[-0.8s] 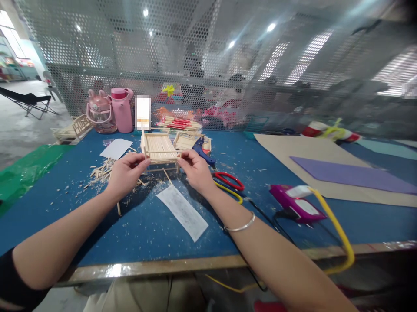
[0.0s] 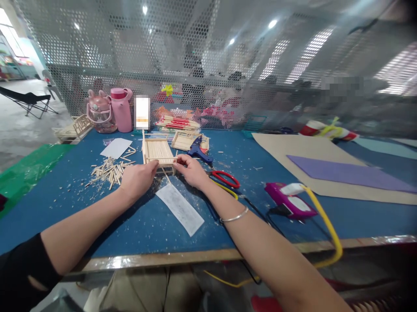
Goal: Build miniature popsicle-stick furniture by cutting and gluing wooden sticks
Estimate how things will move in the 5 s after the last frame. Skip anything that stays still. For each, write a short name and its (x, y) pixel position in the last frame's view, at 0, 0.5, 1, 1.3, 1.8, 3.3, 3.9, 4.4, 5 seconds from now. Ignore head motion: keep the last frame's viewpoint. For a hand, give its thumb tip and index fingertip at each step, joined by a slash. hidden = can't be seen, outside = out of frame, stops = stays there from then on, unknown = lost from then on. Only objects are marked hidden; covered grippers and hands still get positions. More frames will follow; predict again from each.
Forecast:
blue hot glue gun: (197, 149) (195, 146) (195, 146) (202, 137) hidden (214, 152) (225, 148) (186, 154) (182, 156)
thin wooden stick: (164, 163) (144, 166) (137, 171) (134, 163) (136, 163) (128, 163) (128, 163) (134, 164) (135, 165)
left hand: (156, 166)/(155, 164) (145, 166)/(146, 172) (134, 157)/(140, 159) (141, 172)/(142, 167) (148, 163)/(146, 171) (145, 159)/(143, 168) (146, 160)/(144, 169) (148, 162)/(148, 170) (148, 163)/(148, 171)
right hand: (174, 164)/(173, 164) (197, 149)/(196, 145) (201, 157)/(200, 148) (201, 145)/(204, 140) unknown

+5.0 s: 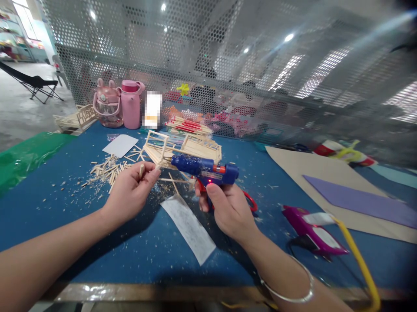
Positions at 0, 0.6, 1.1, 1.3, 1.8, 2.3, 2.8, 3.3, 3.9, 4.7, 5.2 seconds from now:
miniature wooden stick bed frame: (166, 156) (169, 156) (171, 159) (170, 162) (168, 160) (168, 160) (168, 160) (168, 160) (168, 160) (171, 163) (170, 167)
blue hot glue gun: (205, 170) (217, 148) (206, 150) (209, 153) stops
thin wooden stick: (141, 171) (147, 167) (152, 173) (151, 175) (168, 187) (165, 187) (165, 174) (165, 173) (166, 174) hidden hidden
left hand: (158, 171)/(156, 180) (154, 167)/(151, 178) (157, 174)/(155, 183) (152, 177)/(151, 180) (156, 195)/(159, 194) (146, 166)/(149, 162) (142, 175)/(148, 167) (146, 175)/(149, 169) (150, 175)/(150, 165) (160, 183)/(170, 175) (171, 191)/(186, 169)
right hand: (207, 180)/(200, 189) (217, 154)/(216, 145) (216, 153)/(211, 151) (214, 163)/(207, 156) (182, 199)/(175, 194) (183, 190)/(181, 190) (182, 181)/(181, 184) (180, 179)/(179, 182) (182, 178)/(180, 179) (181, 181)/(189, 189) (177, 186)/(186, 196)

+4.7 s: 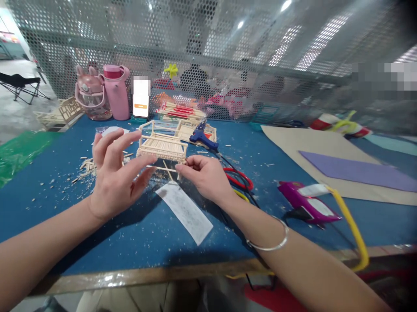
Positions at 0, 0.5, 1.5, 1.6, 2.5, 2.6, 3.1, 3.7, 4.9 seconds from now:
miniature wooden stick bed frame: (162, 148) (162, 153) (161, 149) (163, 148) (176, 154) (176, 157) (176, 164) stops
left hand: (151, 169)/(160, 159) (164, 176)/(177, 151) (144, 156)/(139, 152) (144, 155)/(140, 152) (164, 145)/(158, 135) (171, 156)/(166, 151) (173, 159)/(170, 157) (173, 160)/(171, 157) (179, 165)/(174, 162)
right hand: (174, 166)/(183, 173) (169, 170)/(180, 180) (174, 167)/(183, 174) (176, 167)/(187, 170) (188, 160)/(191, 172) (185, 164)/(189, 173) (175, 179)/(174, 181) (175, 179)/(176, 184) (180, 170)/(177, 171)

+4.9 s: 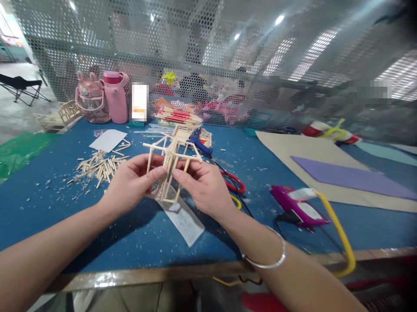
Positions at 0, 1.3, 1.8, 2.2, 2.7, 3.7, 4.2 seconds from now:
miniature wooden stick bed frame: (169, 166) (169, 167) (169, 166) (170, 166) (169, 166) (170, 155) (159, 151)
right hand: (171, 172)/(169, 173) (169, 173)/(167, 172) (166, 181)/(166, 179) (166, 180)/(167, 188) (167, 180)/(168, 188) (191, 153)/(189, 155) (177, 164)/(188, 174)

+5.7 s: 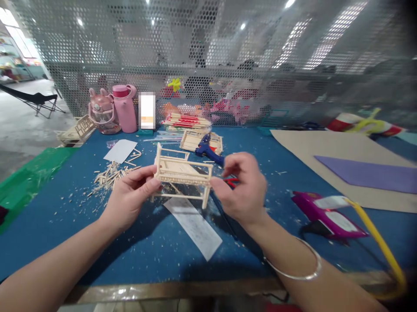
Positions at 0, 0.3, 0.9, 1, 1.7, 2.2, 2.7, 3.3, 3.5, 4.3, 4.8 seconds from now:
miniature wooden stick bed frame: (182, 175) (167, 168) (163, 169) (163, 169) (166, 172) (172, 174) (170, 184) (175, 196) (177, 193) (177, 191) (179, 185)
left hand: (160, 178)/(160, 167) (160, 181)/(161, 170) (159, 181)/(162, 170) (159, 180)/(162, 169) (161, 182)/(162, 168) (158, 177)/(158, 168) (154, 206)/(143, 161) (158, 225)/(149, 176) (160, 216)/(152, 171) (162, 213)/(153, 176) (160, 206)/(148, 174)
right hand: (207, 177)/(215, 176) (175, 175)/(165, 172) (170, 172)/(163, 173) (170, 173)/(165, 176) (172, 173)/(165, 181) (184, 159)/(173, 162) (172, 196)/(170, 196) (186, 206)/(183, 216) (182, 201)/(188, 212) (177, 214)/(183, 210) (205, 219)/(203, 198)

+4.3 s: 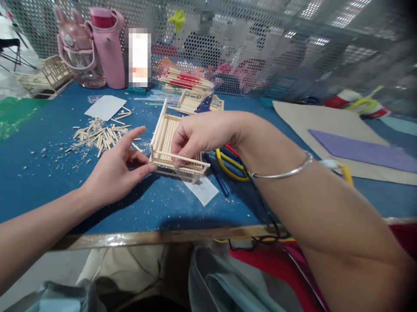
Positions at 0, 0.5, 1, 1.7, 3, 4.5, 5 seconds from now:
miniature wooden stick bed frame: (175, 145) (177, 140) (166, 107) (175, 115) (181, 126) stops
left hand: (156, 168)/(146, 129) (154, 159)/(141, 127) (166, 136)/(157, 124) (165, 117)/(154, 114) (183, 121)/(178, 122) (174, 89)/(178, 105) (179, 90)/(181, 104)
right hand: (173, 169)/(180, 165) (203, 174)/(202, 154) (184, 106)/(191, 112) (191, 117)/(189, 128) (197, 122)/(196, 137) stops

